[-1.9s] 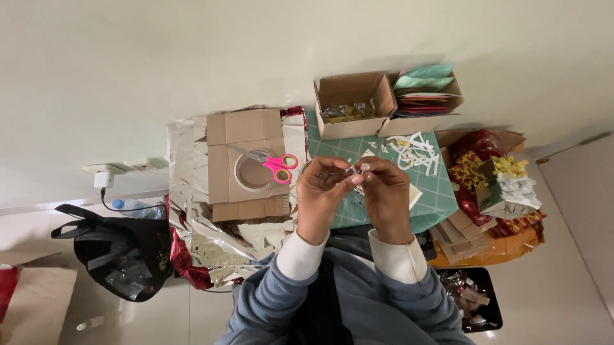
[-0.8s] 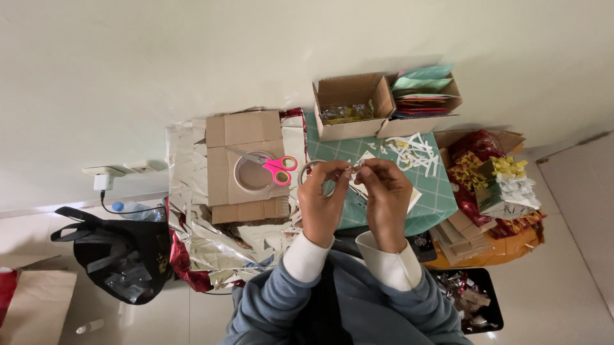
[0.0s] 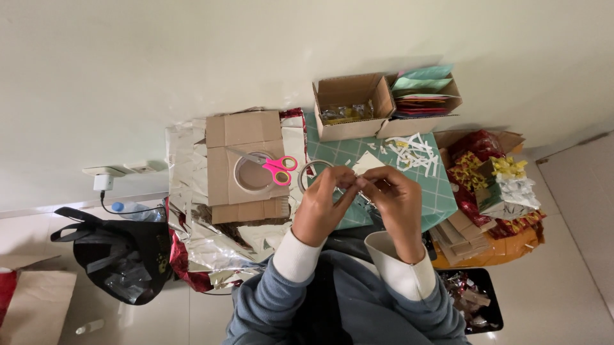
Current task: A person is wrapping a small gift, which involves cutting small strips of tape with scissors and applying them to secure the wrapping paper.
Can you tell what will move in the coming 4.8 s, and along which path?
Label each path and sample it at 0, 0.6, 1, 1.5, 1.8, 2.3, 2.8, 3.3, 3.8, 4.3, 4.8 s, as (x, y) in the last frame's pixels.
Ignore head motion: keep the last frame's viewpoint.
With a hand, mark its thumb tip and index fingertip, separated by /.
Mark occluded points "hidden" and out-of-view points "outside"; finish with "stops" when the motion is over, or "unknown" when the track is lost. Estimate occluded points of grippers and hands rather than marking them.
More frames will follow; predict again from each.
left hand: (359, 182)/(352, 173) (355, 183)/(346, 175) (356, 186)/(344, 171) (355, 186)/(343, 178) (352, 188)/(344, 183) (346, 187)/(337, 182) (345, 186)/(336, 185) (349, 188)/(334, 176) (355, 191)/(349, 182) (360, 197)/(356, 189) (361, 195)/(354, 187)
right hand: (356, 182)/(359, 180) (367, 178)/(361, 174) (370, 176)/(360, 182) (356, 187)/(357, 178) (357, 182)/(364, 180) (356, 178)/(359, 183) (354, 176)/(357, 185) (349, 183)/(349, 186) (353, 185)/(364, 184) (354, 198)/(360, 176) (356, 192)/(372, 184)

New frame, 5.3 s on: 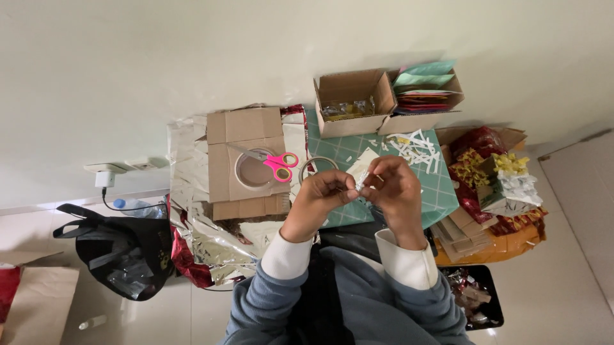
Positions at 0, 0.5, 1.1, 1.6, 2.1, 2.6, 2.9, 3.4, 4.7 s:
left hand: (361, 190)/(357, 186) (365, 195)/(361, 190) (368, 194)/(363, 190) (366, 194)/(365, 188) (357, 189)/(357, 185) (355, 188)/(356, 183) (359, 186)/(354, 180) (352, 181)/(355, 184) (353, 186)/(353, 182)
right hand: (360, 187)/(378, 176) (369, 184)/(365, 190) (376, 185)/(373, 187) (378, 184)/(375, 187) (366, 191)/(372, 187) (361, 184)/(365, 180) (366, 179)/(363, 178) (367, 177)/(361, 177) (361, 194)/(361, 184)

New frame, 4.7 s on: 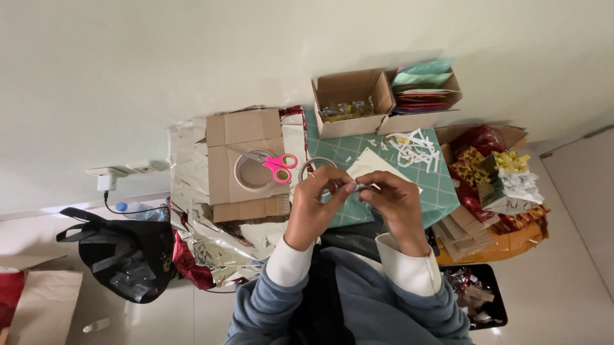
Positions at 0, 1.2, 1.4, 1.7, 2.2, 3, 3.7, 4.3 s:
small silver foil strip with tape: (358, 187) (369, 199) (369, 199) (364, 197) (367, 194) (357, 193) (354, 186) (346, 182)
left hand: (351, 186)/(351, 181) (359, 196)/(361, 197) (357, 195)/(360, 198) (366, 203)/(361, 193) (363, 198)/(357, 200) (353, 192)/(355, 188) (358, 193)/(352, 183) (346, 185)/(344, 180)
right hand: (360, 193)/(360, 183) (377, 195)/(377, 196) (382, 192)/(378, 193) (378, 192)/(377, 194) (376, 183)/(373, 187) (359, 198)/(372, 174) (356, 187)/(360, 177) (375, 173)/(375, 166)

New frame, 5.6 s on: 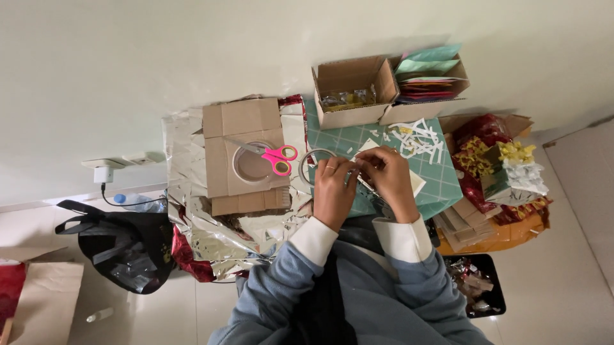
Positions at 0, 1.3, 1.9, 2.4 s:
left hand: (355, 172)/(356, 168) (349, 191)/(354, 169) stops

